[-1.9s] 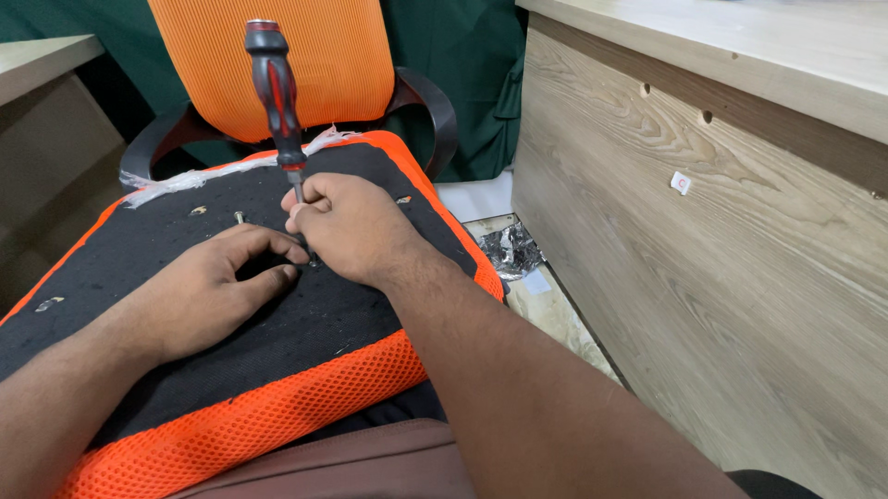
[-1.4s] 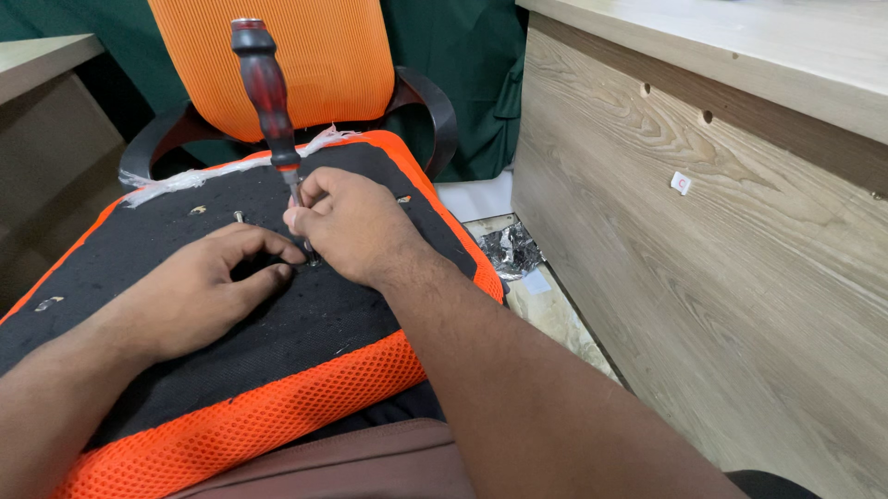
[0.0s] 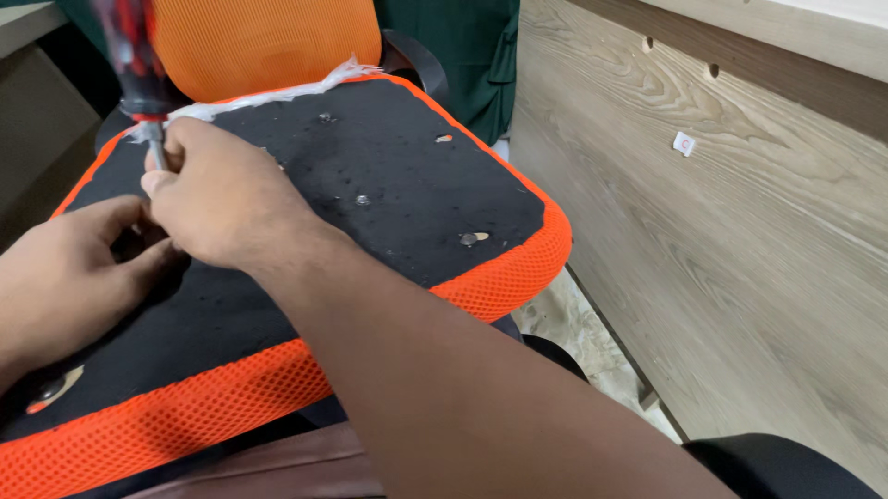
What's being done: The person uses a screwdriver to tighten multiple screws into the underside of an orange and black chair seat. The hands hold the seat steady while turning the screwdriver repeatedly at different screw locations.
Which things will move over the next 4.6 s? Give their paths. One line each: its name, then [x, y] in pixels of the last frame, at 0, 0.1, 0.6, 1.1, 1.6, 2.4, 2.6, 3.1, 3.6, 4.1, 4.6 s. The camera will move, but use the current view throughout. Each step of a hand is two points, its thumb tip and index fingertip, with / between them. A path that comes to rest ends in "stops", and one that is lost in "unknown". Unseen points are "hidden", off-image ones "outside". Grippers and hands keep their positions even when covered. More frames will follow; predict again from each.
red and black screwdriver: [142, 86] [120, 88] [112, 98] [75, 108] [101, 102] [101, 105] [133, 107] [121, 107] [76, 125] [96, 106] [103, 107]
orange and black chair seat: [284, 243] [288, 248] [265, 241] stops
left hand: [177, 252]/[160, 249] [181, 254]/[151, 254] [170, 258]/[160, 265] [179, 257]/[176, 262] [174, 256]/[177, 270] [172, 239]/[182, 244] [170, 246]/[181, 251] [176, 241]/[172, 252] [174, 246]/[180, 247] [161, 225]/[175, 226] [166, 226]/[181, 230]
right hand: [154, 179]/[173, 183] [145, 173]/[170, 178] [150, 196]/[154, 186] [136, 208]/[132, 202] [156, 206]/[160, 197] [139, 209]/[157, 204] [129, 188]/[178, 152] [102, 164]/[133, 156] [67, 157]/[64, 150] [104, 153]/[140, 131] [84, 148]/[132, 152]

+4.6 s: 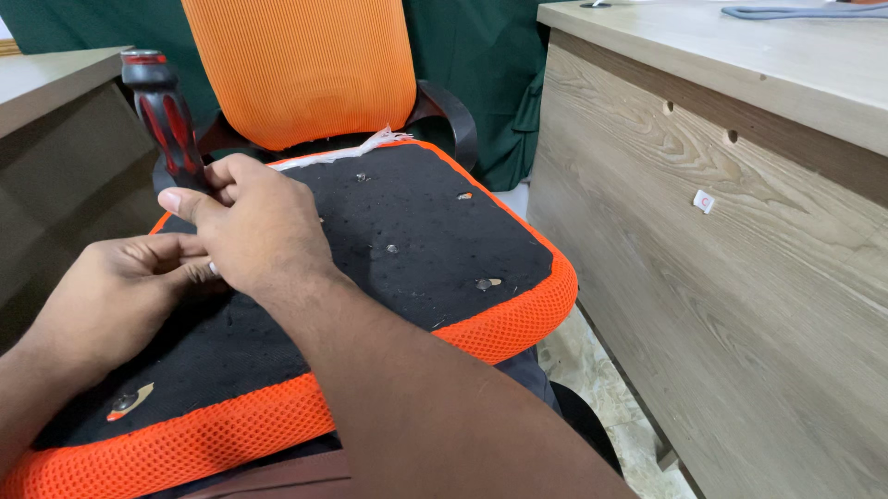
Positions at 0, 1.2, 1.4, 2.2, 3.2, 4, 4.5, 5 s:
red and black screwdriver: [182, 159] [167, 156] [162, 156] [189, 122] [192, 167] [190, 149] [119, 119] [185, 149]
left hand: [217, 261]/[227, 265] [218, 258]/[230, 274] [223, 264]/[233, 273] [220, 276]/[227, 288] [241, 286]/[230, 290] [231, 291]/[235, 291] [221, 293]/[215, 293] [237, 286]/[234, 290]
right hand: [164, 195]/[198, 197] [134, 156]/[124, 139] [136, 172]/[152, 139] [141, 112]/[159, 166] [171, 189]/[199, 168] [155, 149]/[177, 182] [48, 119]/[81, 141] [84, 118]/[139, 140]

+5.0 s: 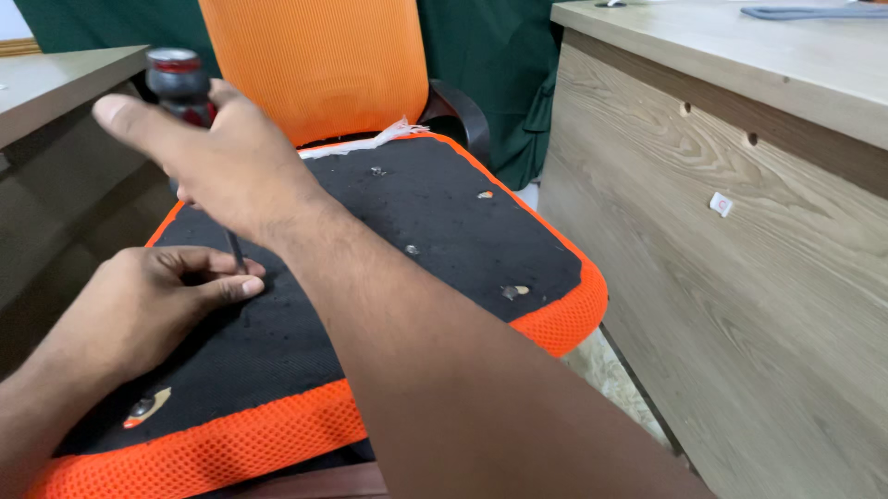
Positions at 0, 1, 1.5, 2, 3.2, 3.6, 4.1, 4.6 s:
red and black screwdriver: [203, 146] [196, 159] [196, 160] [158, 167] [175, 159] [181, 156] [171, 154] [186, 150]
left hand: [251, 282]/[248, 287] [244, 282]/[226, 300] [244, 278]/[250, 279] [241, 278]/[223, 271] [221, 272]/[237, 271] [212, 272]/[232, 272] stops
right hand: [106, 114]/[157, 136] [178, 195]/[211, 187] [203, 199]/[203, 186] [197, 250]/[209, 231] [206, 243]/[212, 240] [220, 253]/[227, 231] [221, 254]/[222, 242] [215, 251]/[207, 247]

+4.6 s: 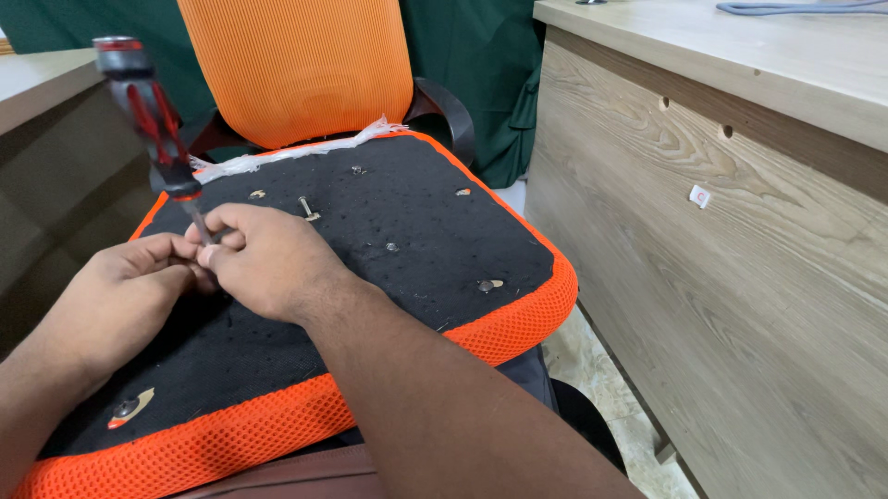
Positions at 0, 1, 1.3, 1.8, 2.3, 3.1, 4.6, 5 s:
red and black screwdriver: [166, 152] [190, 150] [169, 154] [149, 158] [157, 158] [128, 160] [178, 158] [208, 136]
small metal screw: hidden [222, 292] hidden hidden hidden hidden hidden [204, 295]
left hand: [196, 270]/[219, 273] [185, 277]/[214, 272] [191, 276]/[214, 276] [188, 279]/[206, 280] [181, 278]/[198, 287] [181, 279]/[190, 286] [172, 287]/[192, 282] [162, 291]/[191, 279]
right hand: [198, 255]/[190, 251] [202, 252]/[207, 238] [198, 256]/[202, 239] [191, 263]/[200, 246] [178, 262]/[177, 255] [176, 269]/[183, 244] [173, 261]/[164, 252] [216, 237]/[212, 215]

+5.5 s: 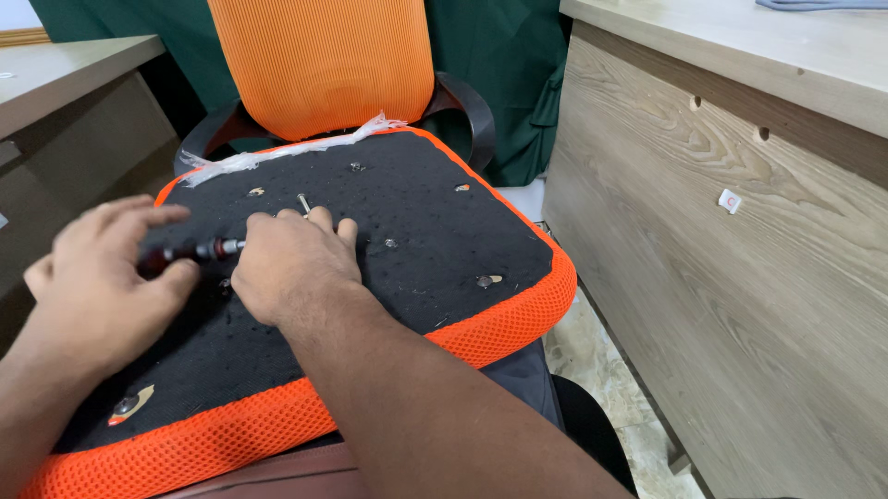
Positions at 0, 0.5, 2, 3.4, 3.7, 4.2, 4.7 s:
red and black screwdriver: [201, 251] [197, 261] [176, 269] [192, 261] [191, 261] [193, 262] [203, 261]
left hand: [191, 271]/[181, 217] [206, 276]/[190, 263] [200, 281]/[187, 262] [198, 274]/[186, 258] [197, 274]/[187, 261] [198, 275]/[185, 259] [227, 284]/[184, 266]
right hand: [263, 278]/[266, 259] [216, 297]/[235, 284] [217, 308]/[203, 285] [227, 286]/[226, 282] [219, 292]/[226, 288] [217, 300]/[223, 297] [254, 241]/[272, 239]

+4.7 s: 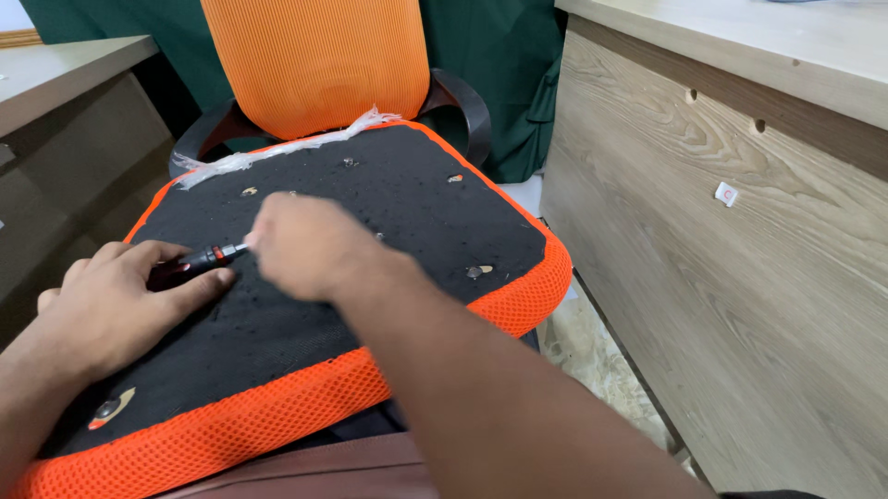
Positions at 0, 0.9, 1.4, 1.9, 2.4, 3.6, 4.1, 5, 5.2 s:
red and black screwdriver: [197, 261] [165, 243] [291, 198] [325, 150] [354, 86] [281, 109] [261, 112] [263, 115] [257, 121]
orange and black chair seat: [301, 276] [259, 269] [258, 279] stops
left hand: [222, 283]/[179, 266] [170, 255]/[157, 254] [286, 209]/[287, 209] [249, 178]/[277, 171] [311, 242]/[308, 234] [320, 243]/[308, 248] [319, 247]/[312, 246] [312, 243]/[292, 237] [313, 247]/[290, 243]
right hand: [247, 239]/[266, 237] [327, 229]/[332, 236] [320, 209]/[293, 120] [351, 167]/[355, 145] [344, 111]/[351, 113] [285, 185]/[304, 118] [285, 189]/[286, 179] [291, 199]/[280, 196] [300, 221]/[300, 208]

